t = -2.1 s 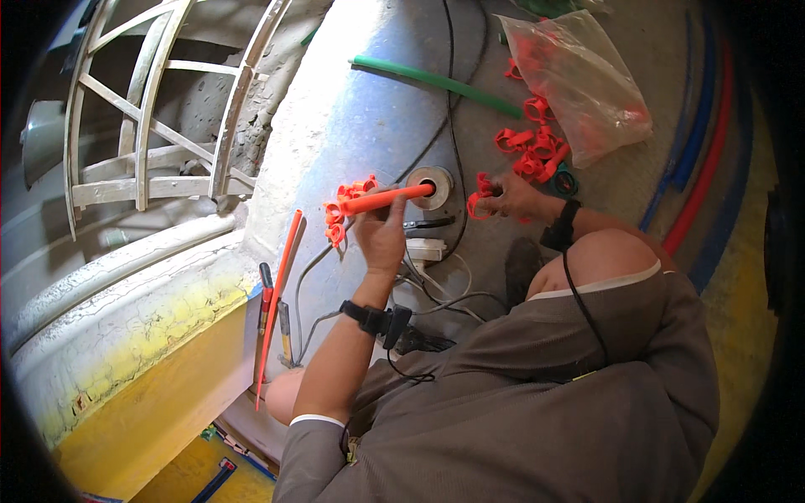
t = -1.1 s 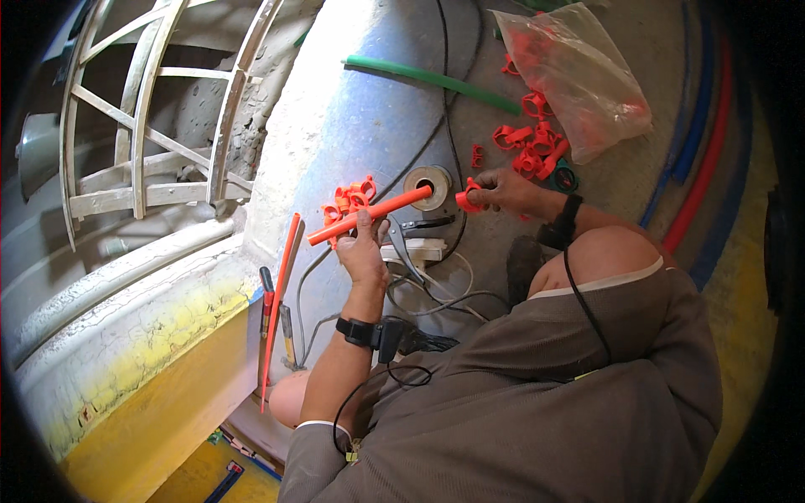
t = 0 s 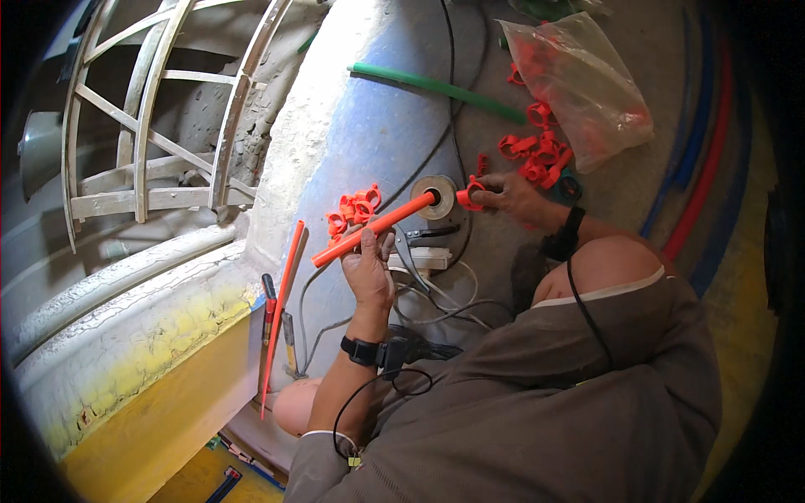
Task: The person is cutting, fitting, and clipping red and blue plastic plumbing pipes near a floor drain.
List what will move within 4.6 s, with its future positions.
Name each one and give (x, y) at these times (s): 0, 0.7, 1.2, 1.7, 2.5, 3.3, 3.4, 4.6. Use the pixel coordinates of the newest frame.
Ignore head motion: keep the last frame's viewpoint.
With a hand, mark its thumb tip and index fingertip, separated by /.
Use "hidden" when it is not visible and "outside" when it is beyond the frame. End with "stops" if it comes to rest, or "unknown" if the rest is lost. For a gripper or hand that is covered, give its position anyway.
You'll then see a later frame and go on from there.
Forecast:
short red pipe: (374, 229) (391, 229) (392, 232) (372, 233) (368, 221) (374, 215) (373, 221) (382, 226)
red ring pipe clip: (470, 195) (473, 210) (470, 215) (448, 231) (322, 240) (296, 235) (299, 251) (312, 265)
red ring pipe clip: (509, 147) (509, 147) (509, 147) (509, 147) (509, 146) (493, 183) (488, 185) (488, 191)
left hand: (365, 231)/(360, 223) (376, 231)/(374, 220) (382, 235)/(378, 225) (366, 229)/(365, 222) (412, 212)/(409, 204) (381, 219)/(381, 216) (379, 223)/(379, 219) (393, 228)/(388, 223)
right hand: (472, 197)/(472, 197) (470, 208)/(467, 212) (468, 217)/(464, 220) (472, 223)/(466, 229) (508, 150)/(511, 145) (491, 186)/(487, 189) (488, 188)/(486, 192) (485, 195)/(483, 197)

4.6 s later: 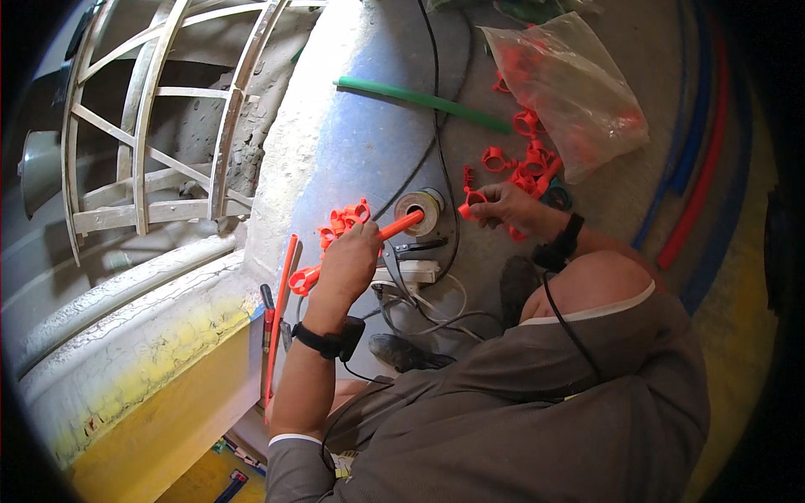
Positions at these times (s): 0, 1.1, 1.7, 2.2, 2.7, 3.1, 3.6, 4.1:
short red pipe: (367, 243) (299, 264) (279, 298) (249, 295) (279, 297) (293, 296) (263, 277) (287, 276)
red ring pipe clip: (301, 282) (261, 331) (255, 335) (239, 346) (242, 339) (262, 338) (268, 333) (280, 324)
red ring pipe clip: (473, 205) (346, 203) (294, 270) (274, 263) (296, 270) (297, 268) (243, 245) (271, 240)
metal pipe cutter: (392, 267) (392, 267) (392, 267) (392, 267) (392, 267) (392, 267) (416, 244) (351, 258)
left hand: (379, 245)/(373, 239) (306, 270)/(300, 254) (291, 311)/(288, 292) (257, 300)/(245, 286) (288, 307)/(275, 292) (300, 304)/(299, 288) (263, 263)/(258, 258) (287, 251)/(292, 243)
right hand: (471, 209)/(470, 211) (368, 204)/(372, 191) (323, 256)/(338, 253) (298, 243)/(308, 235) (326, 259)/(334, 248) (329, 260)/(333, 242) (431, 289)/(428, 224) (373, 289)/(371, 266)

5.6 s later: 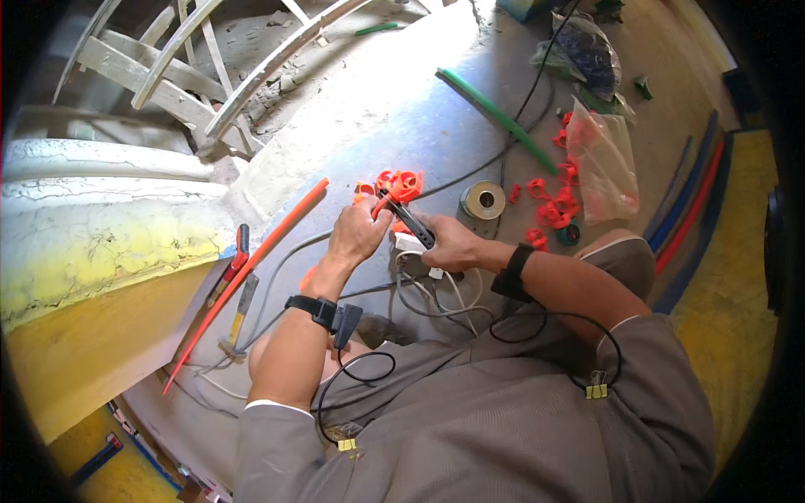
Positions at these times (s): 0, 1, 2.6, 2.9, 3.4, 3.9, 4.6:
short red pipe: (375, 213) (342, 206) (376, 198) (383, 205) (385, 214) (371, 229) (362, 213)
red ring pipe clip: (308, 280) hidden (406, 177) (412, 184) (406, 191) (395, 203) hidden
metal pipe cutter: (410, 223) (398, 242) (405, 210) (410, 218) (411, 222) (398, 226) (537, 126)
left hand: (392, 209)/(382, 208) (346, 212)/(338, 206) (384, 204)/(372, 201) (389, 211)/(379, 211) (387, 221)/(377, 220) (368, 245)/(362, 240) (368, 228)/(358, 223)
right hand: (421, 254)/(412, 236) (402, 265)/(422, 268) (414, 241)/(416, 240) (422, 247)/(423, 237) (411, 245)/(432, 245) (395, 242)/(422, 244) (545, 150)/(555, 123)

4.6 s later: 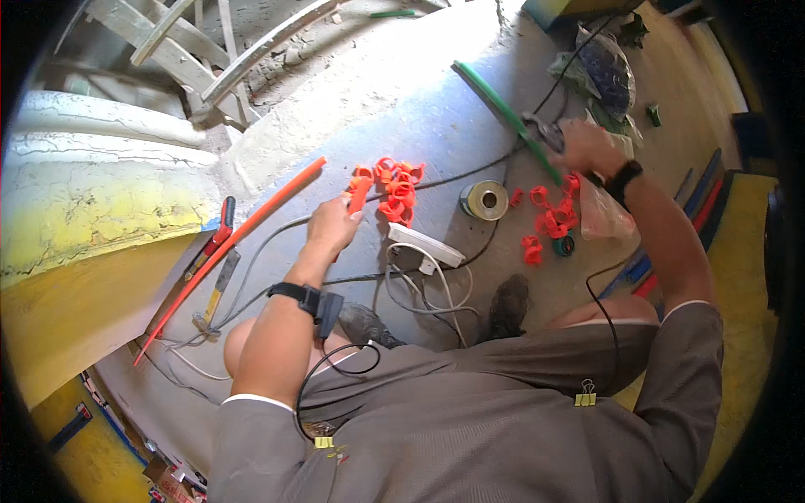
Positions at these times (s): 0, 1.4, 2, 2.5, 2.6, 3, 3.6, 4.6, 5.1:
short red pipe: (357, 197) (202, 267) hidden hidden hidden hidden hidden hidden hidden
metal pipe cutter: (547, 133) (691, 172) (634, 387) (576, 298) (583, 292) (651, 272) hidden (399, 164) (406, 165)
long thin blue pipe: (679, 191) (679, 191) (679, 191) (626, 288) (631, 281) (676, 273) outside (339, 138) (367, 155)
left hand: (362, 214)/(352, 207) (198, 267)/(197, 255) (275, 182)/(279, 174) (185, 226)/(183, 217) (178, 232)/(175, 224) (286, 184)/(285, 167) (605, 451)/(699, 462) (316, 151)/(308, 157) (252, 251)/(242, 244)
right hand: (553, 157)/(566, 133) (668, 130)/(650, 126) (642, 376)/(636, 381) (570, 308)/(577, 312) (579, 302)/(583, 304) (649, 271)/(653, 267) unknown

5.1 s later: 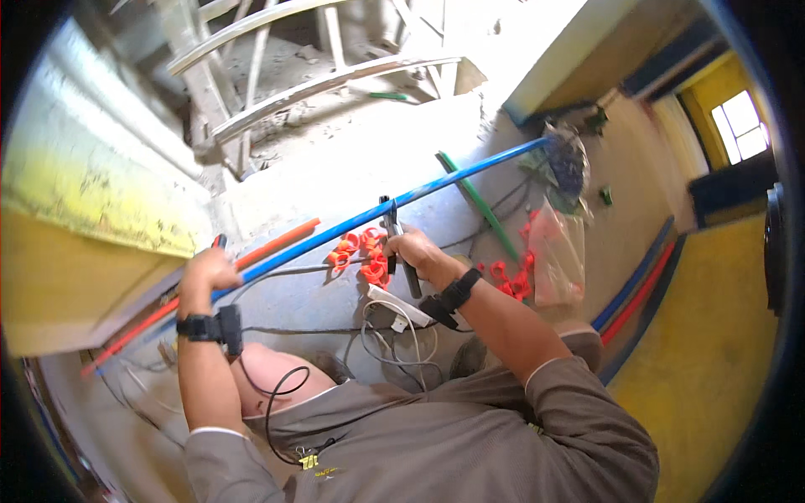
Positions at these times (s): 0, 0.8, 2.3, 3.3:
metal pipe cutter: (394, 234) (460, 360) hidden (510, 347)
long thin blue pipe: (352, 224) (287, 231) (237, 275) (300, 271)
green tape measure: (519, 310) (519, 310) (361, 315) (329, 305)
left hand: (247, 286)/(236, 279) (334, 239)/(330, 225) (355, 231)/(340, 224) (396, 245)/(391, 246)
right hand: (384, 249)/(380, 239) (476, 365)/(478, 351) (358, 296)/(353, 300) (346, 281)/(347, 286)

